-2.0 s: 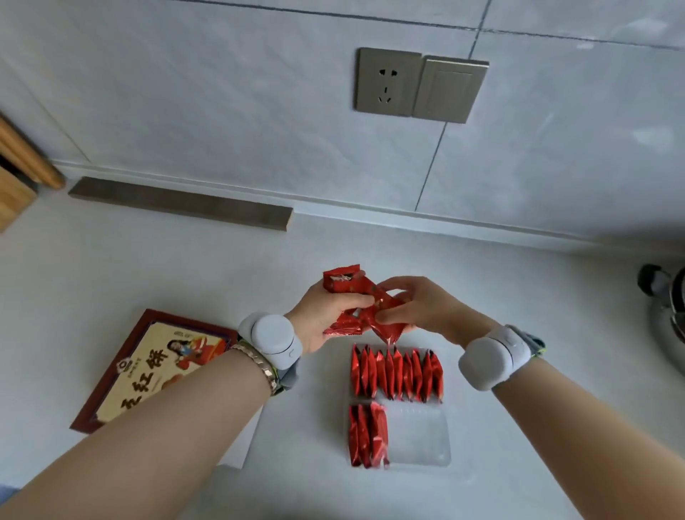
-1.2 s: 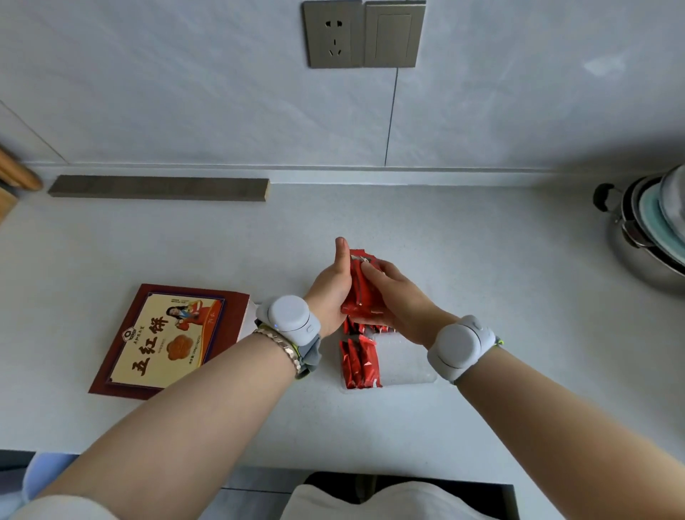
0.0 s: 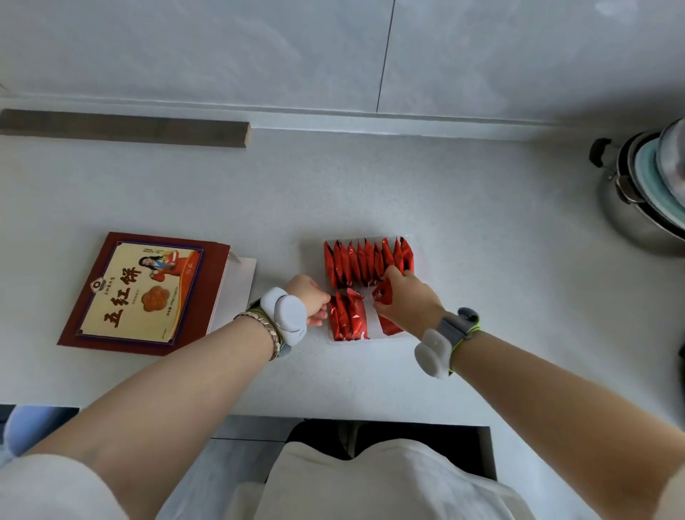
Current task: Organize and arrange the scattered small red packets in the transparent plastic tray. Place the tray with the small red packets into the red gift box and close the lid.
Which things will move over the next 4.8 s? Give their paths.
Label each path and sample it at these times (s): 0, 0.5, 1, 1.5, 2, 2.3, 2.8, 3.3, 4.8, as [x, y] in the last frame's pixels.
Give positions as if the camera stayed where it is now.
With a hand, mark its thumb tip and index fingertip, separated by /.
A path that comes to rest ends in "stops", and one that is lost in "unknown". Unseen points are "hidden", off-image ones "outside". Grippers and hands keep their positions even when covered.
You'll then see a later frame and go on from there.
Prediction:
stack of small red packets: [387, 308] [384, 311] [380, 315] [392, 317] [383, 316] [384, 315] [387, 316] [387, 316] [304, 295]
transparent plastic tray: [372, 292] [372, 292] [372, 292] [372, 292] [372, 292] [372, 292] [372, 292] [349, 274] [323, 265]
red gift box: [146, 294] [146, 294] [146, 294] [146, 294] [146, 294] [146, 294] [146, 294] [146, 294] [251, 260]
left hand: [324, 300]/[323, 298] [329, 301]/[328, 302] [330, 303]/[326, 301] [329, 304]/[329, 300] [325, 300]/[324, 296] [325, 300]/[324, 296] [326, 300]/[324, 296] [277, 251]/[271, 269] [290, 253]/[277, 269]
right hand: [374, 300]/[387, 281] [384, 302]/[386, 284] [372, 311]/[391, 298] [399, 288]/[404, 290] [369, 313]/[386, 318] [370, 305]/[372, 291] [419, 266]/[422, 283] [387, 246]/[383, 257] [338, 232]/[344, 251]

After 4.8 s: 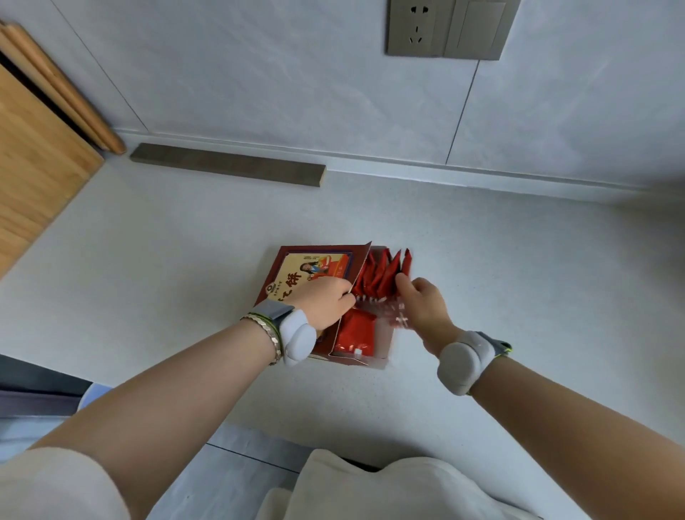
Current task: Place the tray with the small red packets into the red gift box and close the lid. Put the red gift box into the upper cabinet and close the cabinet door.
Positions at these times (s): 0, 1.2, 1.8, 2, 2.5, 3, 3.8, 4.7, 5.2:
red gift box: [312, 292] [383, 276] [382, 280] [383, 278] [381, 271] [377, 280] [380, 266] hidden hidden
left hand: [350, 290]/[337, 305] [341, 240]/[333, 239] [341, 242]/[331, 239] [350, 226]/[337, 228] [349, 237]/[345, 229] [354, 232]/[346, 226] [350, 232]/[336, 241] outside unknown
right hand: [398, 277]/[401, 296] [442, 228]/[440, 233] [430, 242]/[442, 227] [432, 243]/[421, 230] [443, 241]/[428, 232] [420, 240]/[424, 249] [413, 257]/[413, 292] outside unknown

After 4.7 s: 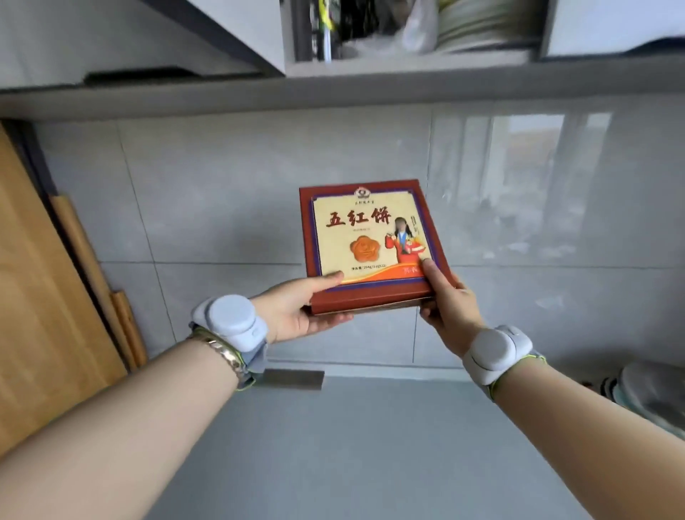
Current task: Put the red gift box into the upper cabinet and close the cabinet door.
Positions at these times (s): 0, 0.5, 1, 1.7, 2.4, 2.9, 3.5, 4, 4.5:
red gift box: [370, 246] outside outside outside outside outside outside hidden hidden
gray cabinet door: [241, 24] [241, 24] [241, 24] [241, 24] [241, 24] [241, 24] outside outside outside
left hand: [348, 277]/[347, 286] [380, 100]/[365, 71] outside [326, 45]/[313, 54] [329, 31]/[321, 42] [197, 30]/outside [423, 39]/outside [456, 14]/[436, 7] [457, 25]/[437, 37]
right hand: [422, 257]/[421, 264] [500, 71]/[495, 68] outside [411, 28]/[433, 34] outside/[431, 8] [461, 56]/[453, 72] [632, 41]/[596, 68] outside outside

